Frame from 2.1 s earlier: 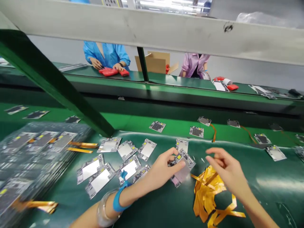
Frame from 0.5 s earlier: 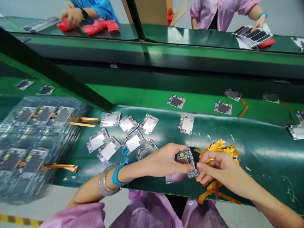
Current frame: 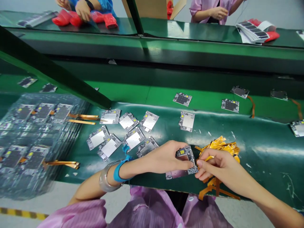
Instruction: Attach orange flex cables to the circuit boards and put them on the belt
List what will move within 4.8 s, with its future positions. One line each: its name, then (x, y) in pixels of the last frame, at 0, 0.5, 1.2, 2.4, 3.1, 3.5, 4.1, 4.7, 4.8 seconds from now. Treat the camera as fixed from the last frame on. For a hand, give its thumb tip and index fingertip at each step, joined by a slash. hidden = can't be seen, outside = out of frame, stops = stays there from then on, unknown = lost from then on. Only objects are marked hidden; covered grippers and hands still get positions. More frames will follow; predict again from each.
circuit board with silver shield: (182, 163) (183, 164) (184, 161) (197, 95) stops
circuit board with silver shield: (182, 99) (182, 99) (182, 99) (216, 97) (196, 166) (180, 153) (179, 155) (180, 158) (179, 159)
orange flex cable: (211, 163) (209, 165) (211, 168) (214, 101) stops
orange flex cable: hidden hidden hidden hidden hidden (207, 152) (202, 149) (199, 141) (195, 152)
left hand: (194, 165)/(183, 163) (196, 167)/(184, 165) (197, 164)/(190, 163) (186, 130)/(189, 122) (195, 170)/(191, 174) (180, 153)/(173, 155) (180, 154)/(174, 154) (187, 156)/(181, 156) (186, 158)/(178, 159)
right hand: (196, 161)/(200, 167) (195, 165)/(199, 172) (196, 164)/(197, 167) (215, 94)/(219, 92) (206, 160)/(205, 163) (214, 161)/(210, 159) (206, 151)/(202, 152) (204, 146)/(202, 139) (199, 152)/(197, 150)

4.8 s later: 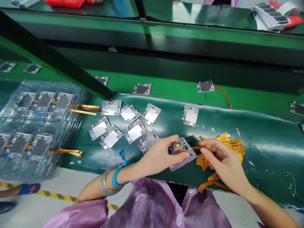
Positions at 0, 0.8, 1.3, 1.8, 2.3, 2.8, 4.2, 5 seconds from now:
circuit board with silver shield: (182, 154) (177, 155) (175, 155) (177, 158) (173, 153) (198, 74) (261, 83) (261, 83)
circuit board with silver shield: (142, 89) (142, 89) (142, 89) (142, 89) (142, 89) (178, 92) (182, 153) (177, 156)
orange flex cable: (199, 148) (193, 151) (190, 152) (197, 161) (194, 155) (217, 88) (283, 96) (283, 96)
left hand: (188, 153)/(181, 153) (186, 159)/(174, 157) (186, 160)/(172, 157) (190, 162)/(187, 158) (188, 152)/(180, 155) (179, 99)/(181, 86) (188, 154)/(179, 158) (192, 157)/(186, 159)
right hand: (203, 148)/(201, 146) (198, 157)/(197, 163) (196, 158)/(195, 163) (192, 164)/(193, 173) (187, 159)/(188, 162) (214, 78)/(212, 83) (196, 148)/(195, 150) (196, 155)/(199, 163)

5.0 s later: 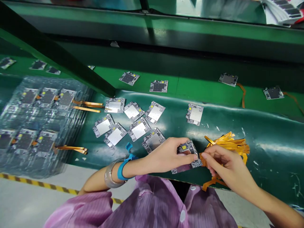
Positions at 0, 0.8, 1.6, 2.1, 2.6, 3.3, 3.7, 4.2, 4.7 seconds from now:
circuit board with silver shield: (187, 156) (186, 153) (294, 77) stops
circuit board with silver shield: (129, 78) (129, 78) (150, 81) (159, 76) (190, 148) (185, 150) (192, 157) (191, 153) (187, 158)
orange flex cable: (203, 158) (206, 157) outside stops
orange flex cable: hidden hidden hidden (212, 160) (201, 133) (220, 132) (215, 153) (213, 154) (205, 155)
left hand: (199, 157)/(192, 158) (198, 157)/(187, 157) (151, 85)/(154, 73) (160, 82)/(153, 81) (192, 147)/(189, 144) (189, 147)/(186, 143) (195, 157)/(183, 160) (194, 153)/(192, 149) (197, 158)/(190, 159)
right hand: (203, 155)/(205, 163) (196, 160)/(195, 158) (224, 120)/(222, 119) (210, 161)/(202, 158) (203, 141)/(203, 143) (218, 134)/(214, 133) (204, 150)/(201, 149) (206, 156)/(205, 150) (203, 155)/(203, 161)

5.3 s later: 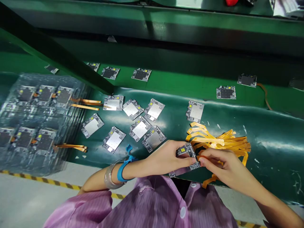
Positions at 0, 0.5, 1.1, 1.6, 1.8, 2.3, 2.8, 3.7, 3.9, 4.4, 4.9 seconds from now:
circuit board with silver shield: (185, 159) (186, 159) (181, 145) (216, 67) stops
circuit board with silver shield: (110, 73) (110, 73) (110, 73) (131, 73) (130, 75) (160, 98) (170, 147) (173, 157) (178, 159) (183, 153) (179, 162)
orange flex cable: (205, 160) (211, 161) (205, 140) (234, 83) stops
orange flex cable: hidden hidden hidden hidden hidden (191, 149) (189, 147) (195, 142) (200, 151) (201, 155) (202, 161)
left hand: (198, 160)/(187, 162) (197, 161)/(184, 161) (188, 129)/(180, 137) (141, 76)/(139, 69) (138, 75)/(135, 70) (165, 103)/(153, 103) (177, 143)/(171, 140) (184, 148)/(182, 146) (190, 153)/(183, 153) (191, 153)/(189, 150) (196, 154)/(186, 156)
right hand: (200, 159)/(201, 167) (198, 159)/(201, 168) (193, 144)/(195, 148) (239, 89)/(235, 92) (226, 133)/(223, 132) (189, 147)/(189, 149) (190, 141)/(190, 145) (198, 137)/(200, 138) (193, 148)/(195, 149) (198, 152)/(197, 151) (201, 153)/(201, 157)

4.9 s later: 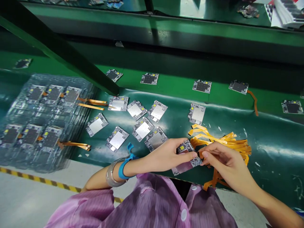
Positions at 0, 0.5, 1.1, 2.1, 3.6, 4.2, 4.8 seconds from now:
circuit board with silver shield: (186, 156) (186, 161) (184, 159) (272, 88) stops
circuit board with silver shield: (150, 79) (150, 79) (150, 79) (174, 81) (188, 152) (191, 151) (190, 155)
orange flex cable: (205, 158) (204, 160) (211, 168) (291, 101) stops
left hand: (198, 154)/(189, 156) (197, 162)/(186, 163) (197, 159)/(181, 157) (175, 88)/(173, 80) (193, 155)/(190, 150) (196, 151)/(192, 145) (200, 158)/(191, 154)
right hand: (203, 153)/(203, 158) (200, 162)/(202, 169) (197, 160)/(198, 166) (223, 116)/(221, 116) (199, 148)/(201, 151) (203, 153)/(204, 155) (207, 154)/(209, 158)

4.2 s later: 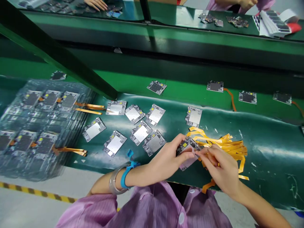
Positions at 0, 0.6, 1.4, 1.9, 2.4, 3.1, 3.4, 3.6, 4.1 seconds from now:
circuit board with silver shield: (188, 153) (187, 157) (186, 159) (186, 160) (186, 161) (188, 160) (186, 161) (181, 155) (173, 78)
circuit board with silver shield: (157, 87) (157, 87) (157, 87) (157, 87) (157, 87) (157, 87) (157, 87) (157, 87) (205, 93)
orange flex cable: (207, 156) (203, 157) (203, 158) (203, 159) (205, 161) (207, 161) (208, 162) (202, 150) (191, 88)
left hand: (193, 152)/(190, 147) (197, 159)/(189, 156) (196, 162)/(186, 158) (196, 163)/(186, 159) (196, 164)/(186, 159) (197, 162)/(194, 161) (197, 161)/(194, 160) (192, 137)/(192, 140) (153, 115)/(154, 112)
right hand: (200, 154)/(201, 156) (204, 155)/(206, 159) (201, 159)/(204, 163) (200, 159)/(202, 164) (197, 164)/(196, 170) (198, 164)/(196, 170) (197, 163)/(196, 169) (193, 154)/(194, 156) (202, 81)/(203, 79)

